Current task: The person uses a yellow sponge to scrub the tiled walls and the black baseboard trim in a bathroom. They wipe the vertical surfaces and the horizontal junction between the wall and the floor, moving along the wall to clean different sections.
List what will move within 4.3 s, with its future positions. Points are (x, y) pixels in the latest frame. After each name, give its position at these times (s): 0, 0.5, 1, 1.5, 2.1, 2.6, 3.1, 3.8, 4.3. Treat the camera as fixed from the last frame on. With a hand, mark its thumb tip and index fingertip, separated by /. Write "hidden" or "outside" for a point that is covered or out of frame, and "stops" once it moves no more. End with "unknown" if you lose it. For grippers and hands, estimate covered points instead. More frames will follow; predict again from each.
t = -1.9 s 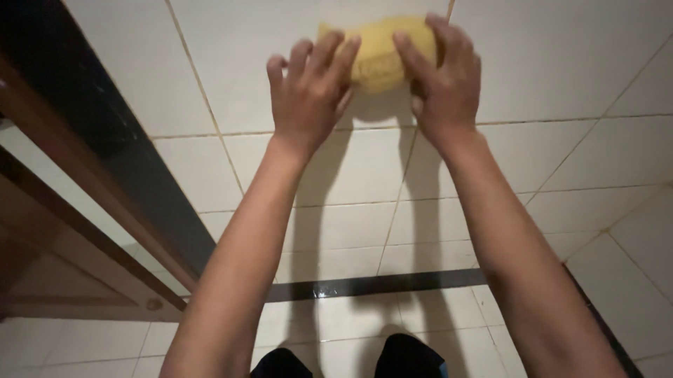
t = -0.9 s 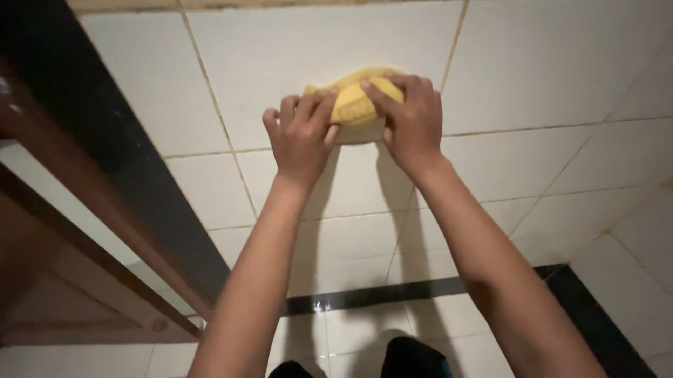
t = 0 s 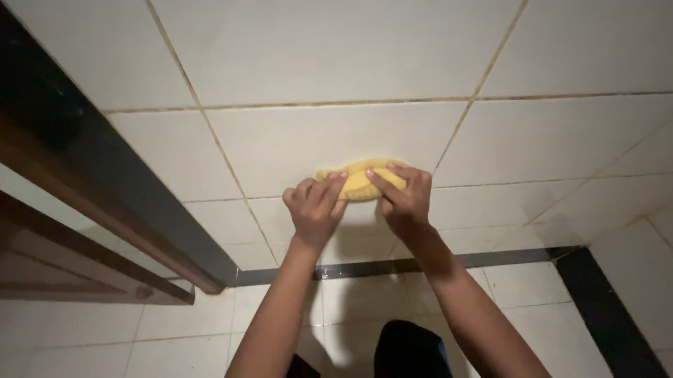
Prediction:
yellow sponge: (364, 181) (371, 217) (374, 234) (389, 266) (406, 204) (469, 141) (393, 224) (368, 243) (377, 258)
left hand: (340, 192)/(342, 173) (349, 227)/(352, 216) (358, 241)/(360, 230) (382, 285)/(375, 277) (382, 233)/(360, 210) (385, 248)/(380, 220) (365, 275)/(361, 245) (329, 285)/(323, 253) (326, 288)/(313, 257)
right hand: (390, 190)/(368, 173) (395, 219)/(377, 213) (390, 246)/(383, 233) (393, 297)/(389, 262) (413, 227)/(414, 203) (475, 159)/(501, 135) (401, 244)/(391, 226) (367, 257)/(352, 248) (370, 266)/(363, 263)

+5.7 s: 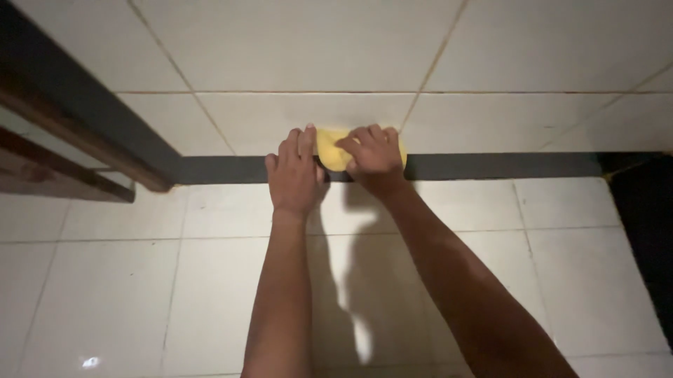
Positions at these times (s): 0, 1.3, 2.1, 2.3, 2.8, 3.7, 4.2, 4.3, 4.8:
yellow sponge: (352, 148) (387, 171) (336, 148) (334, 133) (338, 151) (320, 171) (324, 168) stops
left hand: (317, 166)/(307, 125) (366, 177)/(370, 155) (320, 177)/(316, 134) (309, 174)/(308, 132) (302, 177)/(301, 133) (305, 191)/(301, 151) (301, 175)/(303, 155) (300, 172)/(303, 156) (307, 172)/(307, 160)
right hand: (356, 156)/(341, 143) (405, 180)/(397, 154) (349, 164)/(344, 128) (348, 144)/(330, 125) (348, 168)/(332, 143) (340, 181)/(320, 152) (341, 178)/(324, 150) (342, 181)/(325, 149) (331, 176)/(327, 152)

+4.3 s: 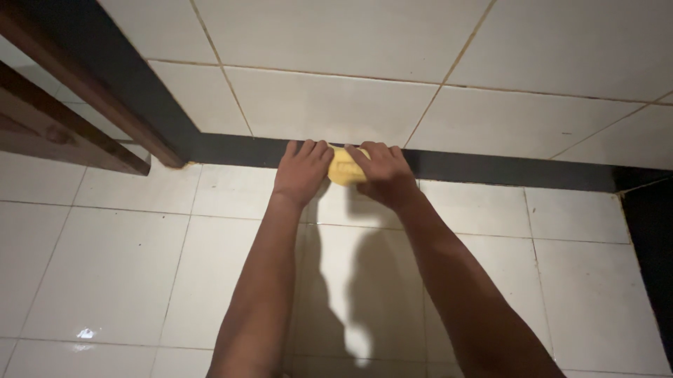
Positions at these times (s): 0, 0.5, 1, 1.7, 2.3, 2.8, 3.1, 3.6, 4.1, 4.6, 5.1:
yellow sponge: (347, 165) (346, 163) (366, 122) (350, 131) (370, 152) (379, 162) (338, 154) (329, 165) (334, 161) (337, 164) (369, 166)
left hand: (321, 168)/(326, 153) (328, 169)/(329, 157) (314, 167)/(318, 130) (307, 165)/(311, 131) (309, 168)/(314, 134) (311, 170)/(317, 137) (317, 181)/(323, 139) (322, 183)/(322, 142) (321, 169)/(320, 154) (325, 177)/(321, 158) (345, 182)/(356, 144)
right hand: (363, 181)/(350, 147) (353, 175)/(352, 150) (377, 139)/(376, 114) (360, 145)/(352, 123) (375, 157)/(366, 142) (376, 163)/(375, 154) (356, 167)/(347, 143) (329, 176)/(329, 148) (351, 176)/(344, 143) (346, 173)/(347, 158) (386, 179)/(381, 156)

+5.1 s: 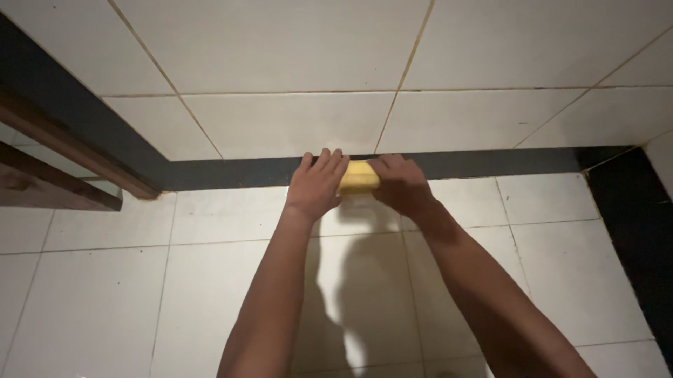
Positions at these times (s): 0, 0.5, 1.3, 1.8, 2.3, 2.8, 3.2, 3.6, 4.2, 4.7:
yellow sponge: (359, 176) (383, 157) (408, 169) (383, 175) (304, 173) (243, 170) (188, 154) (221, 163) (348, 162) (404, 168)
left hand: (338, 195)/(343, 156) (349, 190)/(349, 150) (340, 194)/(337, 167) (322, 196)/(317, 168) (260, 204)/(254, 174) (214, 205)/(200, 169) (190, 211)/(178, 173) (208, 206)/(197, 168) (280, 184)/(279, 147) (330, 189)/(338, 156)
right hand: (378, 187)/(370, 165) (395, 170)/(383, 146) (416, 177)/(394, 163) (387, 180)/(374, 171) (313, 178)/(296, 167) (255, 176)/(232, 164) (207, 165)/(182, 146) (245, 172)/(219, 157) (360, 171)/(340, 160) (405, 177)/(395, 167)

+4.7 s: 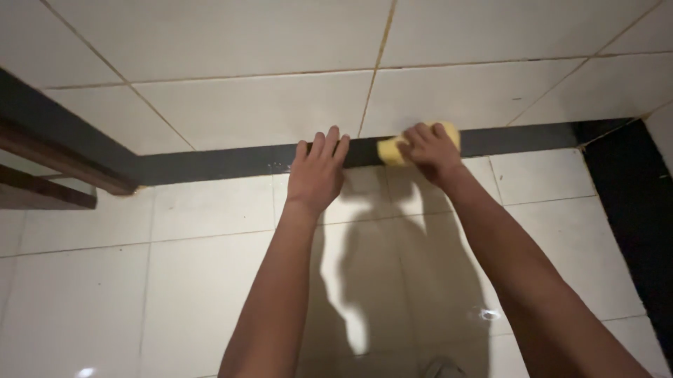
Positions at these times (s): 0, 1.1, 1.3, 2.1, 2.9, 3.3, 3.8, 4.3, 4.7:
yellow sponge: (413, 145) (404, 128) (413, 110) (350, 186) (360, 155) (378, 98) (343, 145) (392, 86) (407, 94)
left hand: (336, 172)/(343, 135) (346, 169)/(357, 137) (346, 167)/(358, 135) (343, 198)/(343, 150) (335, 176)/(367, 146) (349, 113)/(384, 88) (334, 155)/(354, 138) (365, 105)/(399, 73) (380, 117)/(415, 89)
right hand: (415, 155)/(403, 145) (408, 140)/(395, 126) (415, 122)/(401, 105) (352, 195)/(347, 164) (417, 203)/(403, 168) (398, 207)/(382, 169) (405, 211)/(394, 175) (418, 199)/(411, 162) (418, 200)/(415, 163)

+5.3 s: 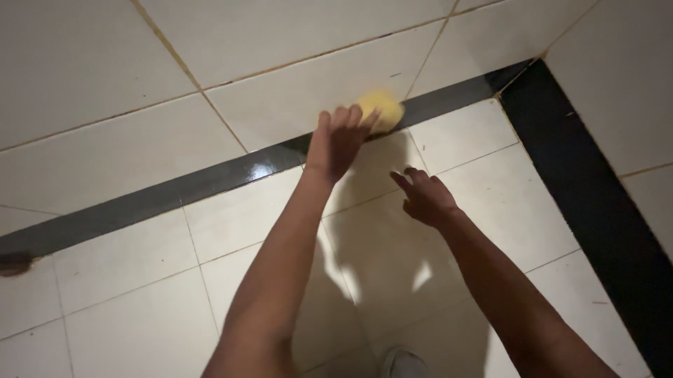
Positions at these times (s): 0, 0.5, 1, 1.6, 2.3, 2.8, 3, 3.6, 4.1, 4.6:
yellow sponge: (368, 116) (321, 126) (279, 146) (319, 143) (324, 153) (325, 163) (308, 163) (300, 169) (305, 149) (295, 155)
left hand: (352, 131)/(369, 109) (307, 149)/(327, 120) (264, 156)/(283, 131) (302, 161)/(323, 132) (317, 170)/(338, 148) (325, 175)/(341, 155) (306, 178)/(324, 160) (296, 186)/(312, 160) (289, 168)/(306, 138) (301, 173)/(305, 153)
right hand: (408, 203)/(394, 171) (387, 198)/(373, 168) (373, 201)/(354, 174) (380, 197)/(358, 174) (376, 208)/(362, 178) (377, 218)/(363, 187) (378, 218)/(365, 187) (363, 214)/(350, 184) (361, 215)/(345, 193) (317, 192)/(317, 156)

